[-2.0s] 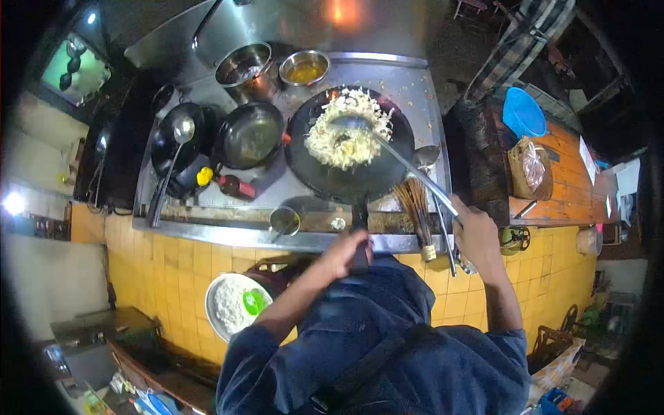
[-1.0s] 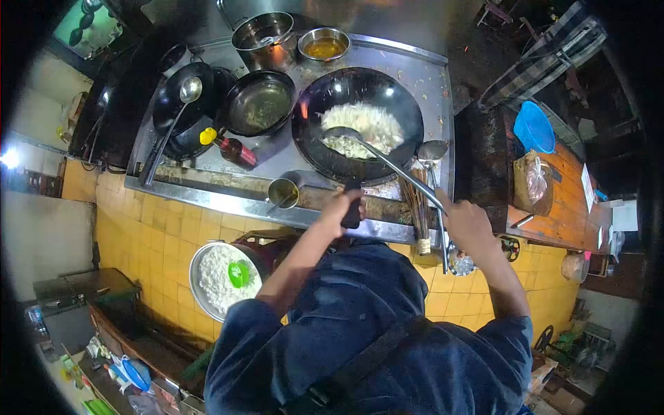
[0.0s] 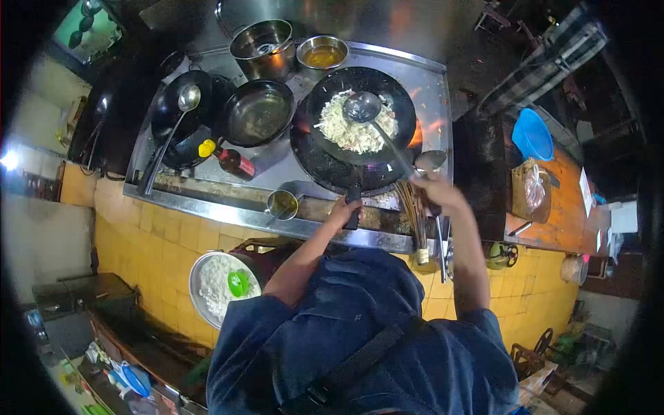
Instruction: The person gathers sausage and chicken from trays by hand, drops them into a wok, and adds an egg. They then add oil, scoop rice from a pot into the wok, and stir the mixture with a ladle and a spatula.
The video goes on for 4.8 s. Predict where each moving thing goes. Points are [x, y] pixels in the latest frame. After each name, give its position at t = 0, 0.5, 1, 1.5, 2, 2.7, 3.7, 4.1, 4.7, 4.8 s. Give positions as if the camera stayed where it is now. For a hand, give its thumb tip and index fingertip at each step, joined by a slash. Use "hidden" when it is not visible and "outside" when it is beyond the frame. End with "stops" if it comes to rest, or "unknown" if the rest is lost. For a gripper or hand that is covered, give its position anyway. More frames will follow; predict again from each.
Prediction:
long-handled steel ladle: [386, 139] [388, 105] [377, 105] [381, 108] [372, 99] [362, 95] [374, 111] [369, 111] [375, 102] [374, 100]
right hand: [417, 179]/[414, 177] [423, 61]/[418, 72] [399, 58]/[394, 71] [406, 71]/[407, 88] [421, 55]/[420, 73] [409, 44]/[408, 55] [400, 60]/[397, 74] [409, 79]/[404, 95] [419, 73]/[418, 92] [427, 64]/[423, 82]

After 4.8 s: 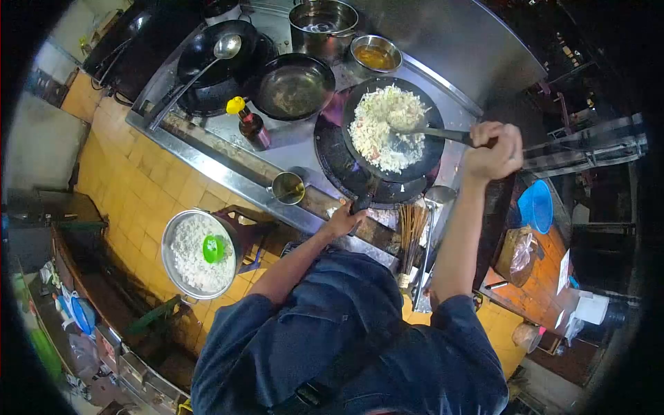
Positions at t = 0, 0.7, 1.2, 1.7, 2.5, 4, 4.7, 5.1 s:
black wok with fried rice: [393, 130] [391, 130] [392, 129] [396, 132] [397, 170] [401, 173] [395, 134] [389, 132]
long-handled steel ladle: [436, 132] [422, 118] [430, 121] [403, 169] [407, 213] [411, 209] [407, 174] [427, 145]
left hand: [365, 212]/[360, 210] [366, 214]/[362, 215] [367, 212]/[363, 216] [373, 210]/[372, 215] [387, 237]/[382, 241] [390, 270]/[387, 276] [368, 213]/[366, 214] [359, 220]/[354, 216]
right hand: [497, 122]/[487, 137] [470, 91]/[463, 105] [477, 100]/[465, 116] [404, 211]/[404, 205] [430, 279]/[432, 251] [438, 277]/[440, 252] [407, 221]/[410, 220] [461, 143]/[451, 143]

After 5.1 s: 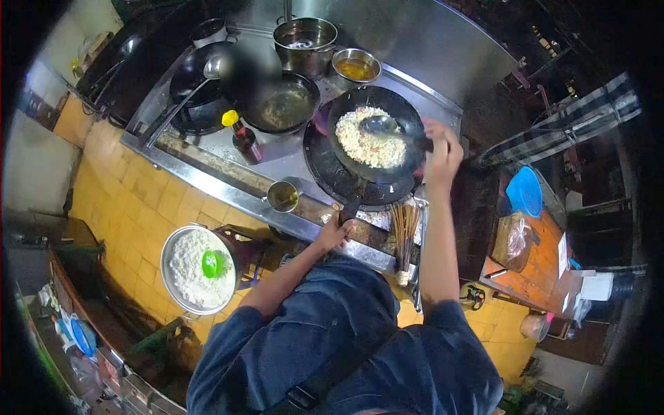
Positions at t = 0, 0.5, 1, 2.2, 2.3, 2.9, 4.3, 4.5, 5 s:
long-handled steel ladle: [407, 137] [409, 123] [402, 123] [386, 118] [388, 118] [398, 136] [402, 115] [412, 133] [390, 172]
left hand: [353, 221]/[348, 218] [350, 219]/[346, 215] [350, 221]/[344, 217] [350, 222]/[342, 213] [351, 225]/[343, 213] [348, 219]/[343, 213] [352, 217]/[346, 219] [351, 220]/[347, 220] [361, 210]/[361, 215]
right hand: [437, 131]/[429, 132] [436, 75]/[430, 86] [422, 91]/[418, 104] [439, 86]/[432, 98] [444, 85]/[437, 97] [434, 109]/[430, 122] [443, 81]/[439, 92] [445, 106]/[439, 120] [391, 213]/[391, 207]

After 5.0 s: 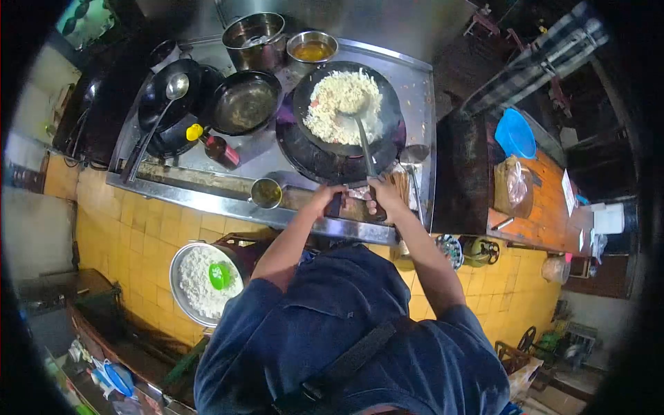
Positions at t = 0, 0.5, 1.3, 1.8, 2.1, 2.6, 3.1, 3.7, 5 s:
black wok with fried rice: [348, 109] [348, 129] [351, 134] [348, 111] [347, 111] [347, 131] [349, 124] [346, 109] [346, 111]
long-handled steel ladle: [364, 143] [376, 174] [388, 155] [369, 133] [368, 146] [376, 160] [408, 151] [368, 148] [360, 145]
left hand: [346, 188]/[347, 193] [357, 203]/[355, 210] [358, 215]/[356, 225] [345, 191]/[343, 193] [351, 187]/[351, 192] [370, 221]/[369, 231] [353, 217]/[350, 220] [348, 186]/[346, 192] [335, 190]/[333, 192]
right hand: [373, 184]/[374, 179] [433, 229]/[423, 201] [431, 214]/[424, 189] [386, 170]/[393, 171] [397, 185]/[399, 184] [430, 215]/[421, 193] [440, 210]/[441, 189] [385, 185]/[391, 189] [369, 186]/[376, 190]

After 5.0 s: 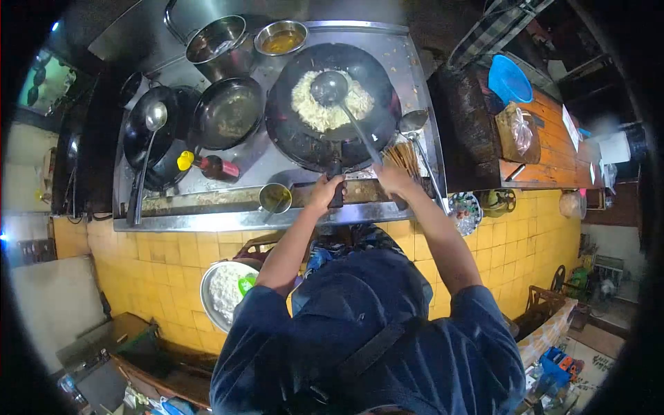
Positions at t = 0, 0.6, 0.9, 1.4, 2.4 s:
black wok with fried rice: [334, 95] [336, 125] [337, 121] [342, 113] [342, 115]
long-handled steel ladle: [357, 127] [368, 145] [376, 151] [400, 123] [380, 147]
left hand: [343, 178]/[342, 180] [366, 181]/[364, 191] [368, 214]/[369, 223] [361, 200]/[362, 207] [360, 182]/[360, 190]
right hand: [377, 167]/[384, 169] [429, 187]/[431, 170] [436, 201]/[425, 171] [452, 183]/[448, 157] [442, 186]/[431, 165]

